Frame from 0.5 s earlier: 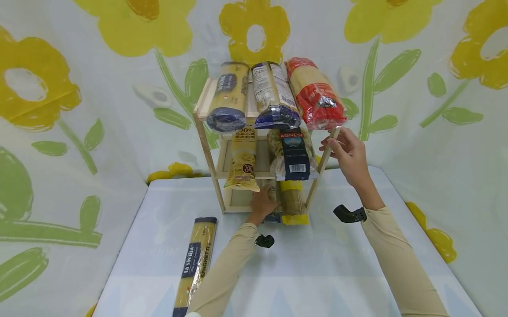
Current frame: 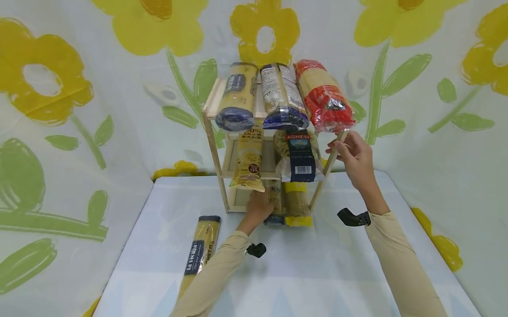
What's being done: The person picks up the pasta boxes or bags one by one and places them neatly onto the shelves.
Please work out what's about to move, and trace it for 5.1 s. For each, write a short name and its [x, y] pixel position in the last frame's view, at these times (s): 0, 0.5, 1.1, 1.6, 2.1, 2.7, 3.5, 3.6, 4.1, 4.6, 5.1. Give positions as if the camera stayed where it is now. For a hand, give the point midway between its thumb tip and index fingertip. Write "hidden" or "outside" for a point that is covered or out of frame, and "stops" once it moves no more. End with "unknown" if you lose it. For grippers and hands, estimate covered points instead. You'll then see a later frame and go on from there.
La Sicilia spaghetti pack with dark blue label and ends: [200, 258] [200, 258] [200, 258] [200, 258] [201, 258] [203, 260] [226, 260] [228, 256] [239, 243] [244, 225] [249, 206]
left hand: [270, 195] [259, 209] [236, 236] [213, 261] [200, 284] [199, 283] [221, 278] [224, 276] [234, 257] [241, 237] [248, 211]

